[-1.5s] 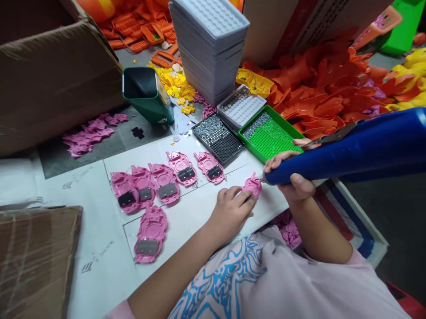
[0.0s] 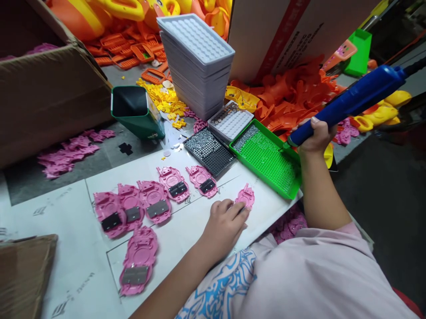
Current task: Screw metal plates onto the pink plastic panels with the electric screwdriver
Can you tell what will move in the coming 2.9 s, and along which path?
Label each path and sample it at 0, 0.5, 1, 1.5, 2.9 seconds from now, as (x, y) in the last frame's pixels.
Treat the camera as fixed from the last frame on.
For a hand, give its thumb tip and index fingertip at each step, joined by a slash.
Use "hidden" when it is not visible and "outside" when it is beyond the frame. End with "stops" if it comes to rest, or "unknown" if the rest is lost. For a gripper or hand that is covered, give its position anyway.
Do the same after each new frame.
blue electric screwdriver: (347, 105) (357, 101) (341, 156) (329, 160) (346, 157)
left hand: (245, 222)/(250, 211) (244, 222)/(250, 211) (245, 222)/(251, 210) (246, 223)/(251, 212) (220, 195)/(212, 178)
right hand: (314, 118)/(317, 119) (321, 115)/(322, 118) (306, 176)/(299, 161) (294, 180)/(290, 164) (350, 154)/(354, 147)

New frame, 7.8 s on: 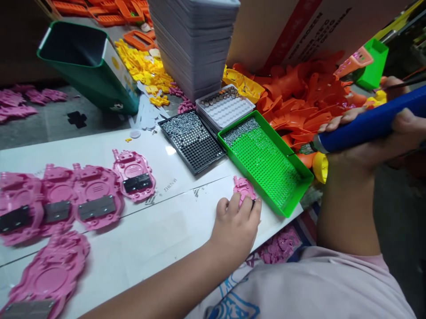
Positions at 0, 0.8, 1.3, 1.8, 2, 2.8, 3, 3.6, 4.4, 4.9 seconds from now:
blue electric screwdriver: (378, 122) (365, 149) (404, 115) (386, 111) (419, 107) hidden hidden (314, 181) hidden hidden
pink panel with dark plate: (245, 193) (245, 195) (243, 199) (243, 199) (246, 198) (245, 209) stops
left hand: (258, 217)/(260, 201) (256, 218)/(259, 201) (253, 220)/(259, 203) (253, 220)/(260, 204) (256, 220)/(261, 205) (217, 210)/(218, 191) (216, 208)/(219, 195) (209, 204)/(211, 203) (210, 205)/(208, 187) (210, 207)/(204, 186)
right hand: (400, 116)/(377, 102) (383, 155)/(370, 136) (366, 134)/(334, 147) (339, 134)/(314, 146) (376, 133)/(328, 145) (369, 170)/(322, 101) unknown

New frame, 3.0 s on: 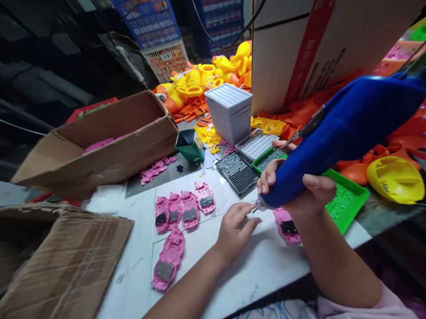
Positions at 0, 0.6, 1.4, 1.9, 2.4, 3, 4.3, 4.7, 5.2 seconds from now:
blue electric screwdriver: (336, 137) (289, 178) (277, 176) (282, 162) (305, 143) (279, 155) hidden outside (405, 132)
pink panel with dark plate: (287, 224) (287, 224) (287, 224) (287, 224) (279, 223) (265, 218) (333, 291) hidden hidden
pink panel with gray plate: (167, 264) (167, 264) (167, 264) (167, 264) (167, 264) (167, 264) (167, 264) (173, 251) (181, 255)
left hand: (258, 218)/(259, 208) (253, 215)/(254, 214) (254, 218)/(251, 203) (254, 218)/(247, 201) (292, 257)/(290, 233) (275, 239)/(276, 222) outside/(353, 316) (192, 249)/(173, 228) (181, 265)/(171, 246)
right hand: (308, 177)/(279, 153) (314, 187)/(275, 148) (286, 191)/(261, 163) (281, 187)/(257, 159) (289, 159)/(282, 138) (263, 171)/(257, 152) unknown

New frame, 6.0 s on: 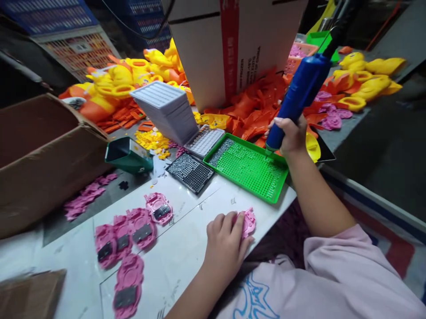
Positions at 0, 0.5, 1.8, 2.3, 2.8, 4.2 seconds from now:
blue electric screwdriver: (298, 99) (294, 101) (271, 173) (267, 177) (259, 188) (297, 100)
left hand: (247, 235)/(243, 215) (245, 236)/(242, 217) (249, 235)/(243, 218) (250, 235)/(243, 217) (250, 236)/(243, 219) (255, 257)/(251, 231)
right hand: (276, 118)/(280, 116) (274, 119)/(276, 119) (268, 191)/(253, 169) (263, 195)/(253, 174) (260, 206)/(251, 192) (280, 119)/(282, 125)

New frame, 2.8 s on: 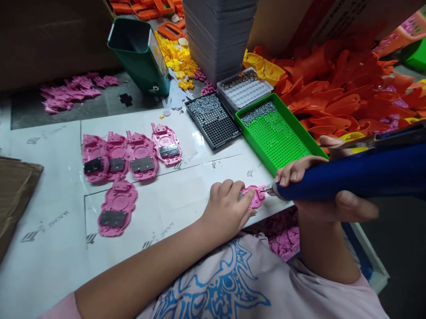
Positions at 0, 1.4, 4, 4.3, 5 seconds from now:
blue electric screwdriver: (356, 175) outside (410, 99) (393, 115) (343, 159)
left hand: (254, 210)/(252, 192) (253, 230)/(258, 206) (251, 218)/(252, 200) stops
right hand: (347, 200)/(324, 174) (385, 95)/(371, 106) (425, 87)/(385, 102) unknown

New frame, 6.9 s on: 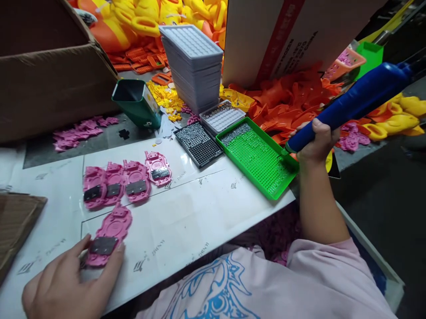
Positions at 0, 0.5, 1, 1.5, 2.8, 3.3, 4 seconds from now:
blue electric screwdriver: (346, 106) (344, 107) (344, 129) (285, 174) hidden (338, 109) (317, 163)
pink panel with gray plate: hidden (197, 220) (223, 211) stops
right hand: (317, 122)/(319, 120) (317, 121)/(315, 122) (343, 131)/(328, 122) (278, 188)/(269, 170) unknown

